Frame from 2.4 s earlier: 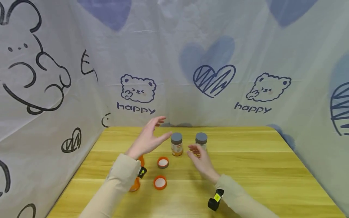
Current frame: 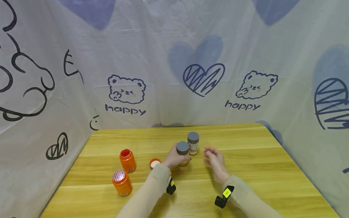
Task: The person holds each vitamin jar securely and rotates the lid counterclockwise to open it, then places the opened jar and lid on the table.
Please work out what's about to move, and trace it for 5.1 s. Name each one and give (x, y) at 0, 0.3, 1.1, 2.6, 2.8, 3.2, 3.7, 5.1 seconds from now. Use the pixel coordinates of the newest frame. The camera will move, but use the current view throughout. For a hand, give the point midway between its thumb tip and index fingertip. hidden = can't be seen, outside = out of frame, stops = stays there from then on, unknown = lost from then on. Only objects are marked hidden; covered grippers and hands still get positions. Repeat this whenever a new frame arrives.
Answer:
vitamin jar with gray lid: (183, 154) (188, 157) (191, 164) (192, 167) stops
left hand: (185, 149) (190, 156) (191, 164) (189, 166) (189, 169) (191, 171) (193, 171) (188, 169)
right hand: (204, 149) (206, 148) (205, 147) (190, 154) (192, 158) (192, 159) (189, 156) (191, 153)

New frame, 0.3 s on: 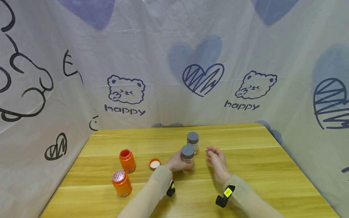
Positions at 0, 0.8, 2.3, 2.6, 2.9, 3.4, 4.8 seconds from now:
vitamin jar with gray lid: (188, 157) (191, 164) (192, 167) stops
left hand: (189, 156) (190, 164) (189, 167) (189, 169) (190, 172) (192, 171) (188, 169)
right hand: (205, 148) (205, 147) (190, 154) (191, 158) (192, 160) (189, 156) (191, 153)

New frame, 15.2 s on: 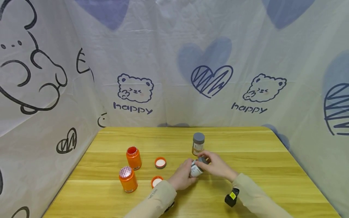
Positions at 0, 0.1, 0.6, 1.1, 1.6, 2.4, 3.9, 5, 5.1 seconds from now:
right hand: (194, 157) (195, 158) (196, 159) (195, 160) (195, 162) (196, 163) (196, 164) (199, 156) (199, 157)

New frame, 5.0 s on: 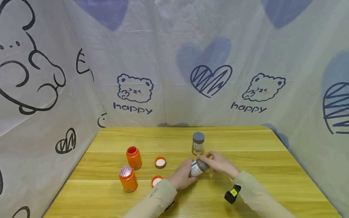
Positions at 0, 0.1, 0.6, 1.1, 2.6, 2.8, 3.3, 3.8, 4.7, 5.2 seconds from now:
right hand: (199, 155) (199, 156) (198, 159) (197, 159) (198, 164) (198, 163) (197, 161) stops

